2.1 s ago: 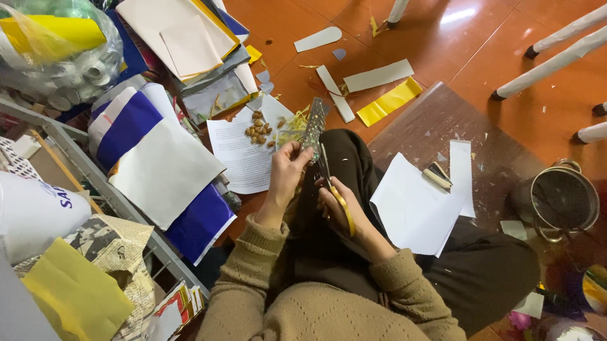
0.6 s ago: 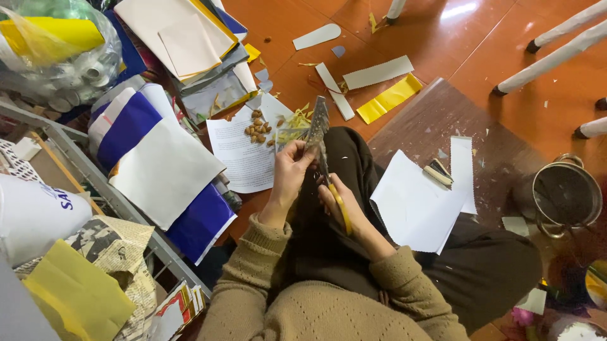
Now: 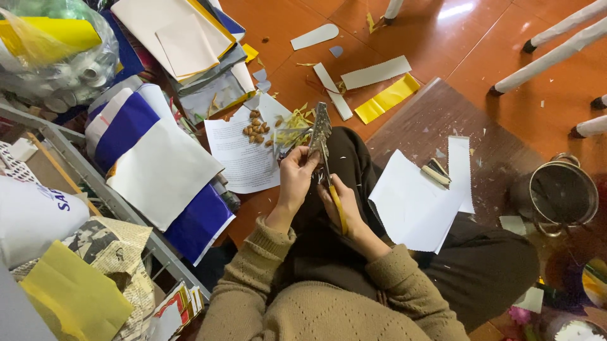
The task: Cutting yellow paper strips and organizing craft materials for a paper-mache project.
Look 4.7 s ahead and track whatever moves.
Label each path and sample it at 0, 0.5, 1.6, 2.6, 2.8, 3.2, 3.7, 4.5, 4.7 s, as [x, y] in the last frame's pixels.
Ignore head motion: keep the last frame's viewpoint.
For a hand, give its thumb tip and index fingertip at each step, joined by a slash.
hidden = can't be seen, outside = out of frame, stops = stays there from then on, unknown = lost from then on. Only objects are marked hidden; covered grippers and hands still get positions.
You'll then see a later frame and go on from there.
fringed silver foil piece: [321, 131] [321, 129] [322, 132] [294, 126] [282, 118] [282, 119] [281, 118] [284, 113] [282, 113]
left hand: [318, 150]/[318, 155] [321, 152]/[320, 156] [321, 155]/[316, 155] [292, 145]/[287, 142] [287, 137]/[281, 136] [287, 139]/[280, 139] [288, 141]/[281, 142] [294, 139]/[290, 136] [292, 139]/[287, 139]

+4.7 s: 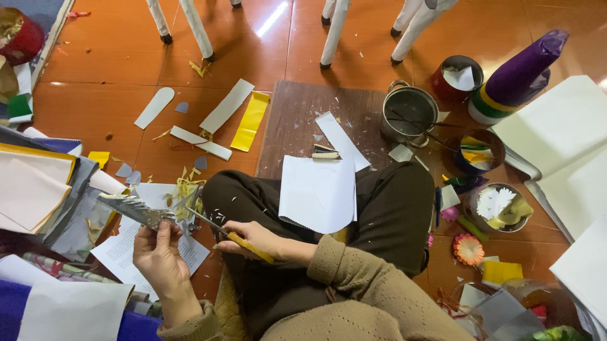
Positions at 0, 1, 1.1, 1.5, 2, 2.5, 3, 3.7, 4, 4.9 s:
fringed silver foil piece: [136, 209] [149, 203] [148, 206] [163, 200] [187, 196] [189, 195] [179, 195] [189, 197] [190, 196] [185, 204]
left hand: [164, 224]/[158, 227] [178, 215]/[168, 216] [179, 214]/[169, 217] [188, 214]/[173, 214] [209, 213]/[192, 212] [208, 213]/[199, 211] [196, 213]/[194, 216] [201, 220]/[199, 220] stops
right hand: [218, 247]/[227, 243] [224, 239]/[222, 235] [224, 240]/[220, 237] [221, 250]/[217, 241] [225, 239]/[225, 234] [234, 237]/[231, 234] [221, 245]/[216, 242] [232, 241]/[229, 240] stops

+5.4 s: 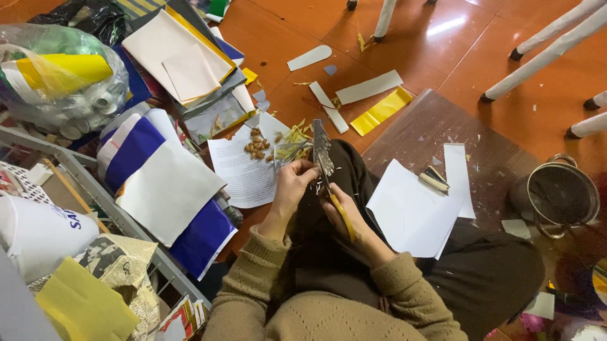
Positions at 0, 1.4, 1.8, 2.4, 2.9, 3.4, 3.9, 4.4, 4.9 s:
yellow-handled scissors: [331, 194] [331, 195] [332, 196] [338, 165] [329, 176] [362, 163] [331, 188] [328, 191] [331, 186]
fringed silver foil piece: [322, 147] [319, 147] [319, 147] [311, 151] [269, 154] [324, 181] [277, 140] [305, 146] [318, 151]
left hand: [322, 170]/[320, 168] [318, 166]/[316, 166] [317, 166]/[315, 164] [314, 174]/[313, 165] [268, 148]/[268, 156] [325, 173]/[333, 172] [276, 142]/[270, 143] [303, 141]/[293, 139] [318, 150]/[311, 148]
right hand: [322, 204]/[319, 198] [321, 203]/[318, 198] [325, 203]/[323, 199] [316, 172]/[326, 153] [325, 185]/[325, 168] [354, 174]/[361, 154] [323, 199]/[325, 188] [315, 196]/[319, 180] [317, 192]/[322, 179]

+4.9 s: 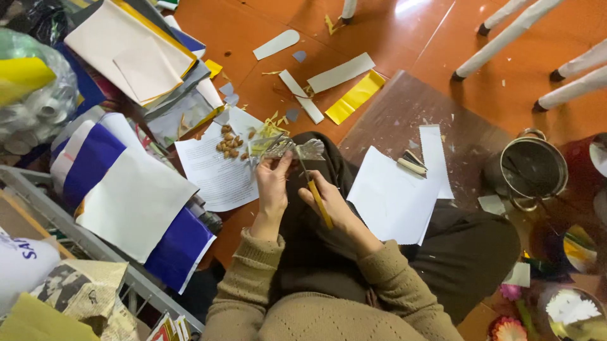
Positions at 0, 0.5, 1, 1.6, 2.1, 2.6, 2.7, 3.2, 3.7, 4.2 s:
yellow-handled scissors: [311, 184] [315, 184] [315, 186] [305, 193] [307, 189] [305, 190] [306, 191] [302, 191] [306, 193] [300, 200]
fringed silver foil piece: [294, 150] [297, 149] [295, 153] [284, 151] [305, 157] [304, 162] [302, 164] [295, 165] [257, 172] [253, 204]
left hand: [294, 148]/[287, 146] [293, 152]/[290, 152] [295, 153]/[289, 150] [268, 147]/[265, 152] [291, 159]/[288, 159] [287, 159]/[284, 159] [286, 160]/[283, 161] [274, 157]/[274, 155] [258, 159]/[258, 155] [273, 182]/[275, 177]
right hand: [298, 192]/[302, 177] [307, 189]/[307, 183] [306, 194]/[300, 186] [298, 198]/[298, 191] [302, 195]/[299, 191] [297, 195]/[294, 189] [298, 195]/[295, 191] [294, 196]/[295, 192] [296, 200]/[296, 192] [294, 209]/[294, 202]

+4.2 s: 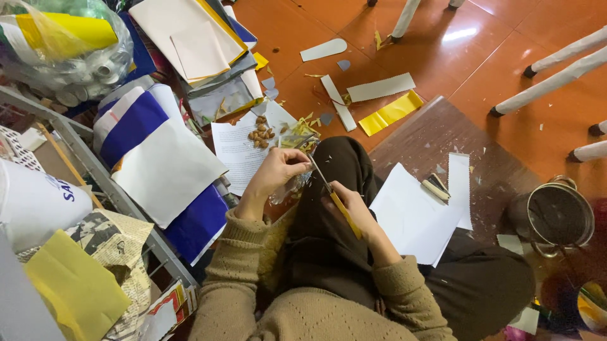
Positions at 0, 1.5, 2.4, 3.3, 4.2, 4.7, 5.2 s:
yellow-handled scissors: [332, 193] [412, 183] outside outside stops
fringed silver foil piece: [287, 188] [387, 175] [466, 230] [597, 329] [593, 312] stops
white scalloped paper strip: [460, 189] [460, 189] [460, 189] [460, 189] [460, 189] [476, 168] [413, 162]
left hand: [311, 171]/[312, 167] [400, 169]/[401, 157] [488, 234]/[488, 237] [524, 321]/[536, 319] [398, 164]/[398, 161] [416, 160]/[414, 163] [418, 160]/[417, 148]
right hand: [322, 201]/[323, 195] [413, 193]/[421, 176] outside [602, 336]/outside [462, 213]/[471, 212] [481, 184]/[485, 184] [474, 204]/[474, 196]

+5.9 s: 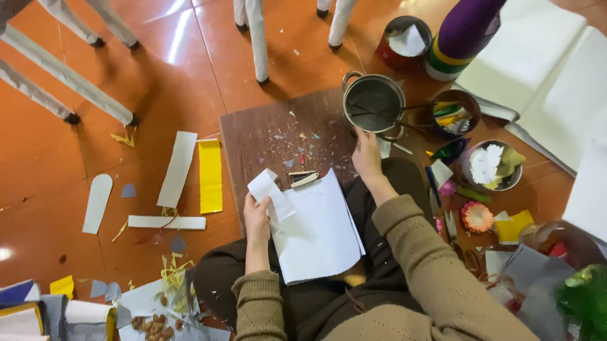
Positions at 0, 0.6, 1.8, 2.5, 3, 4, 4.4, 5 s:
white scalloped paper strip: [270, 193] [270, 201] [266, 218] [276, 206] [290, 187] [302, 162] [306, 160] [299, 153]
white paper strip with gold backing: [176, 169] [176, 169] [176, 169] [176, 169] [176, 169] [191, 152] [218, 168] [279, 183]
shiny yellow paper strip: [210, 176] [210, 176] [210, 176] [210, 176] [210, 176] [210, 176] [210, 176] [256, 190]
left hand: [268, 197]/[256, 187] [268, 203]/[254, 193] [254, 214]/[244, 206] [273, 207]/[264, 192] [201, 195]/[191, 193] [172, 181]/[173, 184] [210, 197]/[193, 195] [284, 210]/[264, 192]
right hand: [358, 145]/[355, 129] [363, 164]/[372, 131] [284, 242]/[271, 215] [282, 209]/[278, 205] [295, 189]/[291, 177] [304, 158]/[309, 145] [311, 156]/[316, 140] [286, 195]/[284, 190]

